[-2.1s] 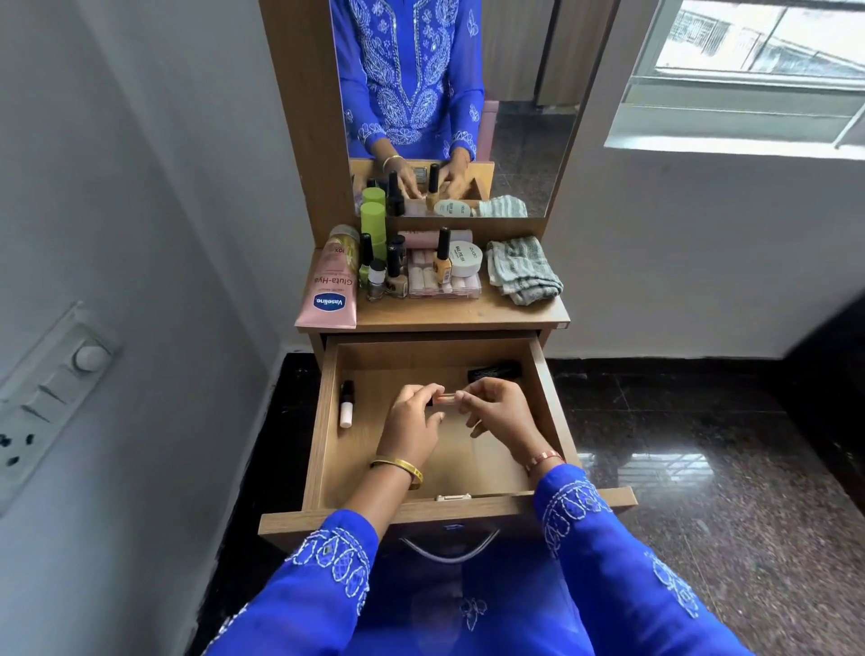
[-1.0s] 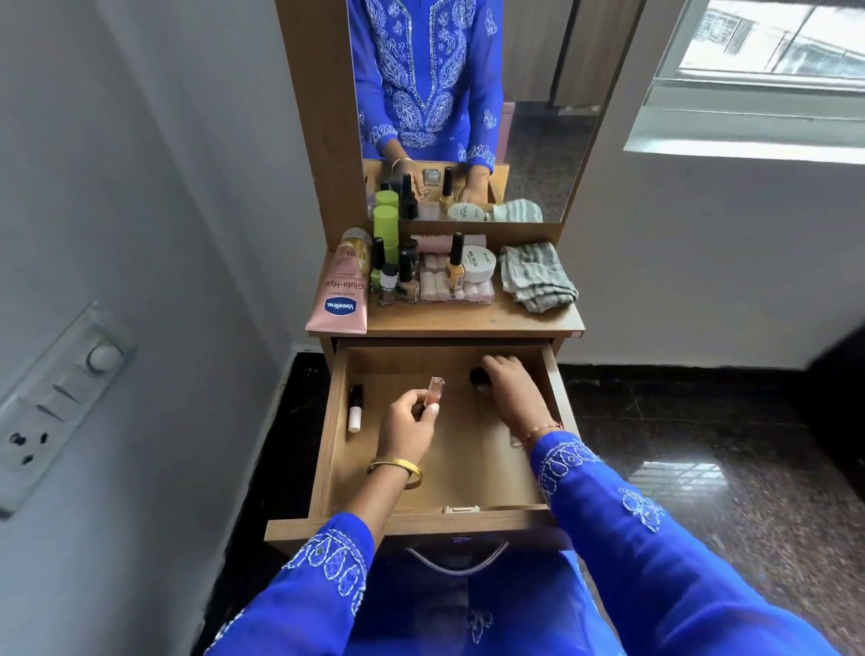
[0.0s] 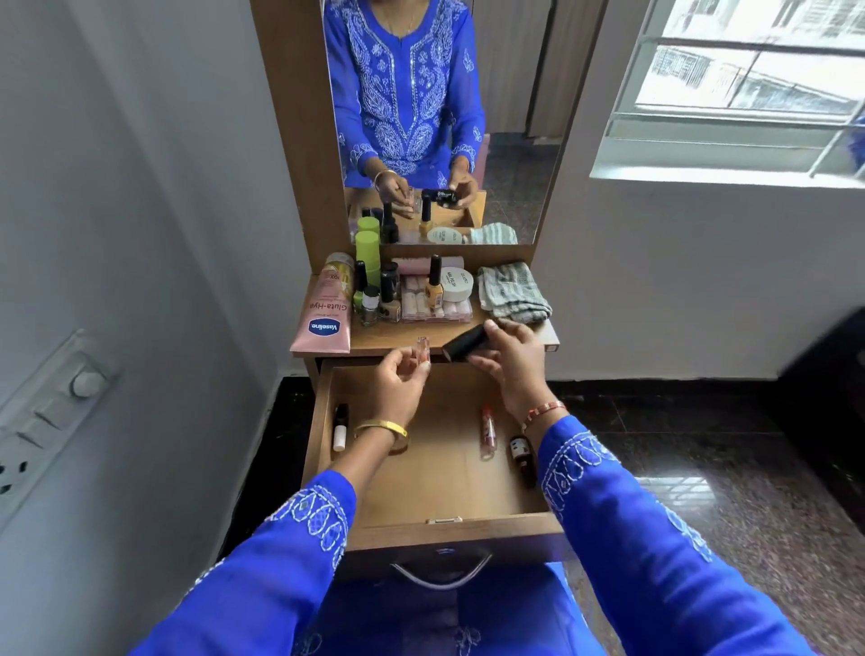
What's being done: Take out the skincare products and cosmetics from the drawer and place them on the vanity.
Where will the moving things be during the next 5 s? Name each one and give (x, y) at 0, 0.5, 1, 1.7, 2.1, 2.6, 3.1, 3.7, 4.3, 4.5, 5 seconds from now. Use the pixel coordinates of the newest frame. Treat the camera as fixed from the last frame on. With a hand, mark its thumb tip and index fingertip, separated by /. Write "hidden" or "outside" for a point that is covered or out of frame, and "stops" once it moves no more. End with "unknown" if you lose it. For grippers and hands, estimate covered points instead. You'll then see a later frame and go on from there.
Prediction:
peach lip gloss tube: (422, 354) (436, 318) (436, 318) (430, 318) stops
black cylindrical bottle: (468, 342) (485, 291) stops
pink lip balm tube: (487, 431) (487, 431) (487, 431) (487, 431) (487, 431) (487, 431) (466, 432) (446, 433) (427, 420) stops
small black-capped nail polish: (522, 457) (522, 457) (522, 457) (522, 457) (522, 457) hidden hidden hidden hidden hidden (471, 432)
left hand: (425, 365)/(424, 356) (439, 329)/(432, 315) (438, 324)/(435, 313) (432, 327)/(427, 312) (430, 326)/(418, 308) (421, 373)/(423, 363) (420, 427)/(429, 422) (443, 444)/(445, 420) (422, 434)/(423, 420) (419, 432)/(417, 417) (425, 432)/(423, 420)
right hand: (486, 324)/(492, 323) (488, 279)/(492, 262) (480, 283)/(483, 263) (480, 286)/(488, 271) (472, 291)/(490, 270) (484, 367)/(485, 367) (498, 426)/(493, 415) (455, 414)/(451, 425) (506, 438)/(494, 426) (499, 438)/(488, 416) (465, 436)/(472, 424)

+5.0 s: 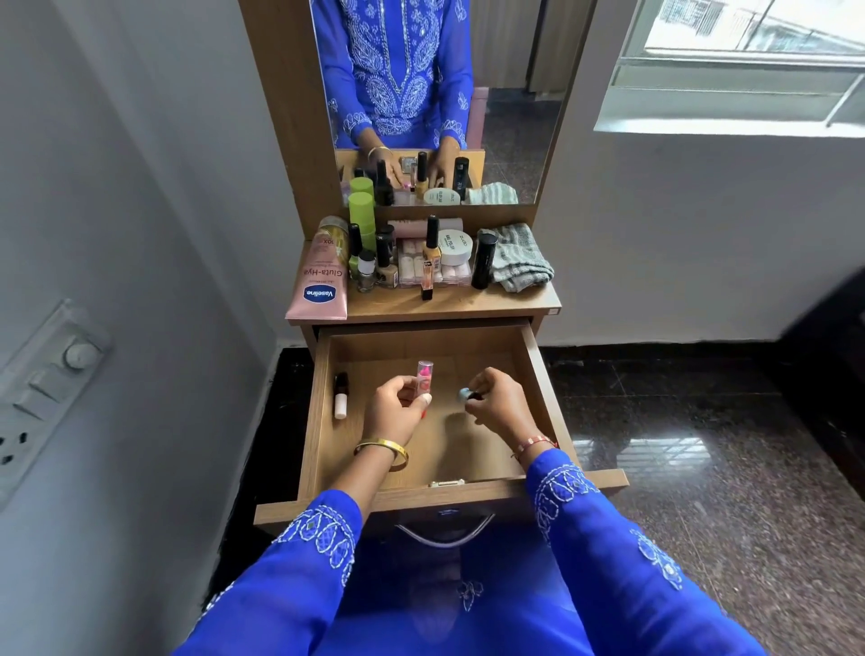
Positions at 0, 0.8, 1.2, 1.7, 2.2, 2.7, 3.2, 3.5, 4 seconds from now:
pink lip balm tube: (423, 383) (449, 283) (455, 283) stops
small black-capped nail polish: (472, 395) (473, 283) (474, 284) (472, 280) stops
left hand: (426, 396)/(423, 384) (455, 294)/(445, 280) (463, 276)/(455, 274) (455, 276)/(453, 269) (452, 285)/(447, 258) (358, 349)/(367, 336) (298, 387)/(307, 369) (302, 386)/(311, 371) (319, 384)/(330, 373)
right hand: (466, 399)/(473, 387) (479, 273)/(475, 266) (481, 274)/(474, 259) (480, 273)/(477, 250) (486, 270)/(484, 252) (415, 369)/(410, 367) (345, 418)/(337, 407) (349, 419)/(341, 406) (370, 387)/(365, 384)

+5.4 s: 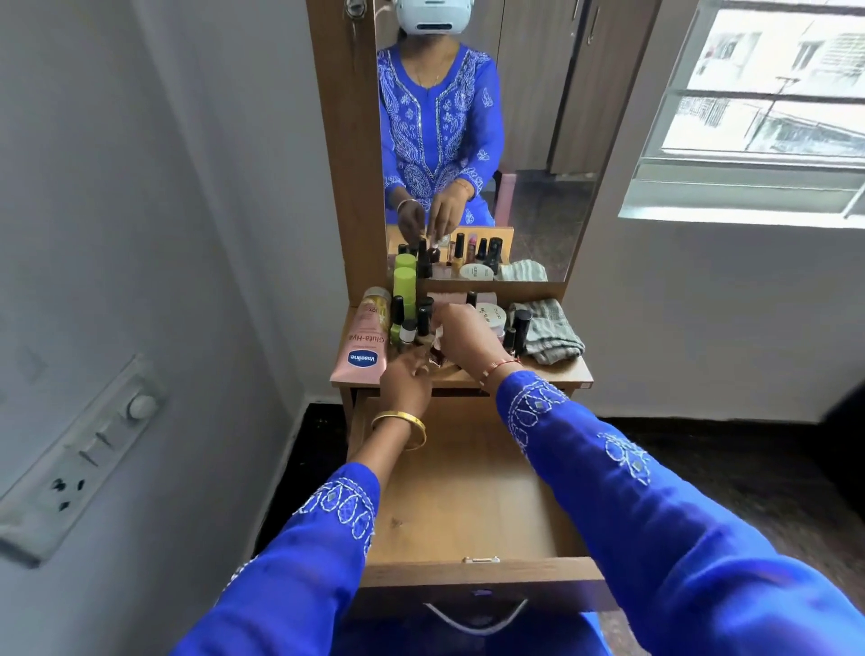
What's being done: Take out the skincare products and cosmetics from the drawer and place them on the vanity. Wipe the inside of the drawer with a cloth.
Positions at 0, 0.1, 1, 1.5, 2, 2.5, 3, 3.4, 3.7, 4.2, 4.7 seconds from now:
striped grey-green cloth: (550, 331) (550, 331) (550, 331) (552, 326) (573, 345) (500, 431) (494, 471) (520, 438) (509, 430) (515, 420) (415, 411)
left hand: (420, 366)/(426, 347) (424, 365)/(431, 348) (474, 370)/(486, 362) (486, 386)/(498, 379) (506, 413)/(518, 405) (497, 415)/(508, 434) (486, 481)/(501, 459) (401, 434)/(413, 433) (363, 444)/(376, 433) (359, 447)/(350, 422) (356, 448)/(352, 423)
right hand: (455, 333)/(436, 325) (453, 331)/(437, 326) (557, 304)/(550, 305) (551, 355)/(548, 335) (559, 361)/(566, 353) (483, 463)/(495, 436) (485, 439)/(480, 446) (530, 433)/(529, 428) (511, 420)/(521, 419) (514, 429)/(539, 422) (414, 444)/(410, 411)

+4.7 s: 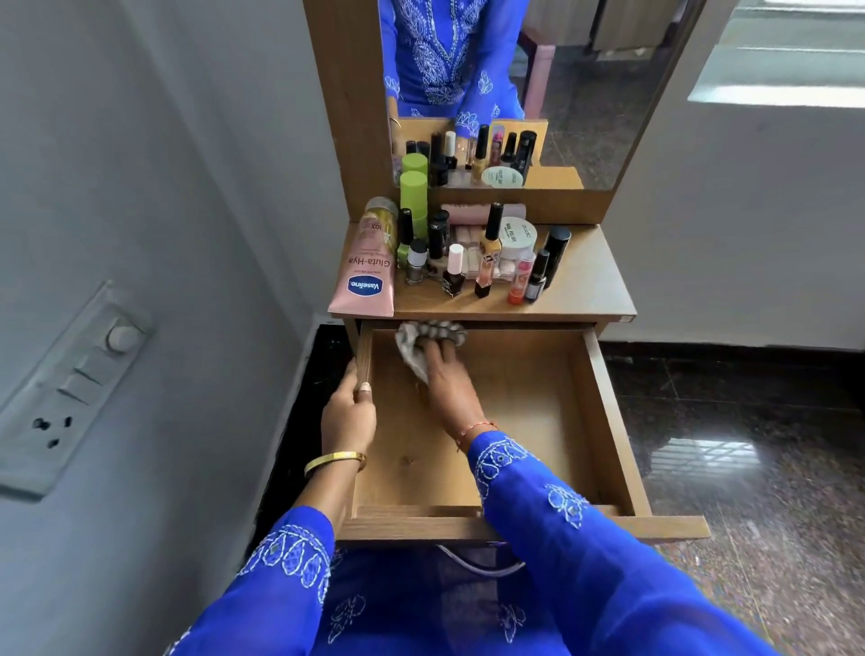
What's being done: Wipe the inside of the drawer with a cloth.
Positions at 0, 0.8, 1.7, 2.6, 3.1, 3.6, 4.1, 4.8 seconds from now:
striped grey-green cloth: (427, 342) (389, 395) (538, 363) (390, 440) (388, 386) (386, 457) (407, 473) (396, 401)
right hand: (426, 378)/(421, 342) (388, 406)/(387, 379) (547, 373)/(568, 357) (392, 436)/(372, 412) (382, 367)/(384, 348) (376, 452)/(373, 416) (390, 468)/(376, 442) (389, 404)/(384, 375)

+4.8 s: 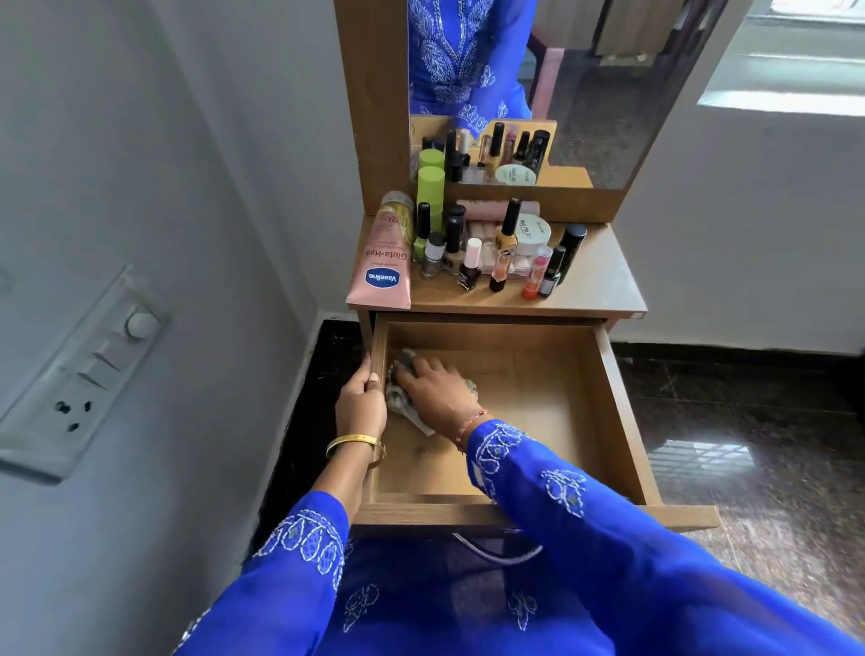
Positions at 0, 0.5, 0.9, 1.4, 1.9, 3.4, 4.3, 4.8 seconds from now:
striped grey-green cloth: (408, 394) (514, 371) (520, 413) (433, 447) (553, 449) (470, 485) (626, 378) (623, 369)
left hand: (371, 375)/(367, 354) (375, 383)/(363, 353) (375, 384)/(364, 352) (373, 380)/(365, 355) (373, 380)/(364, 354) (387, 382)/(383, 343) (403, 391)/(411, 354) (401, 391)/(411, 355)
right hand: (403, 395)/(397, 368) (514, 375)/(518, 352) (522, 399)/(539, 372) (424, 439)/(421, 400) (552, 402)/(552, 379) (452, 475)/(443, 481) (562, 386)/(566, 376) (560, 367)/(563, 358)

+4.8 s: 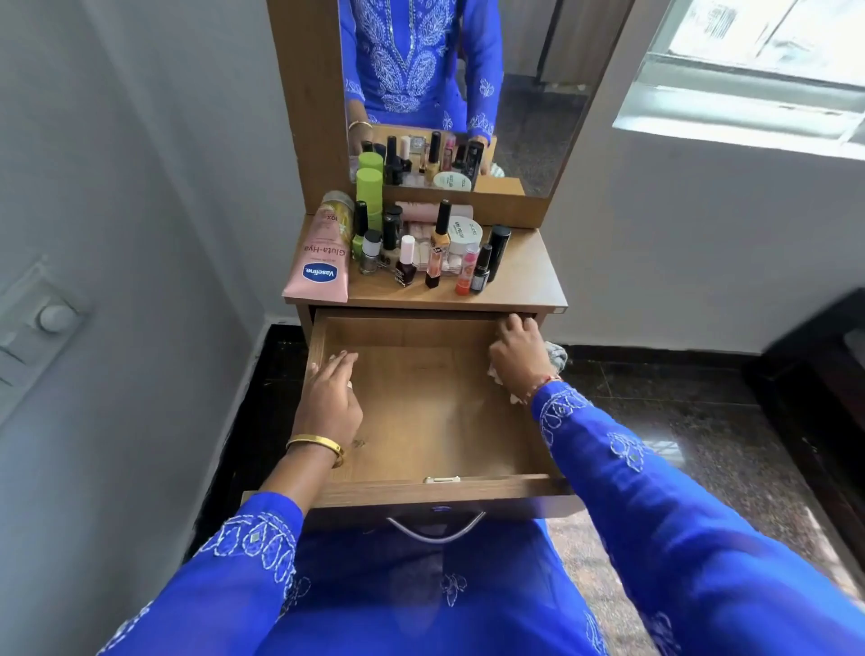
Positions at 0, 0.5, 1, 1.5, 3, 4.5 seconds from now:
striped grey-green cloth: (549, 360) (558, 388) (557, 403) (501, 436) (446, 410) (451, 389)
left hand: (338, 383)/(350, 348) (338, 382)/(349, 349) (338, 382)/(350, 352) (340, 381)/(352, 352) (325, 367)/(308, 347) (369, 359)/(371, 343)
right hand: (493, 359)/(497, 352) (503, 392)/(508, 387) (501, 402)/(508, 378) (489, 411)/(473, 409) (451, 414)/(451, 373) (455, 380)/(435, 385)

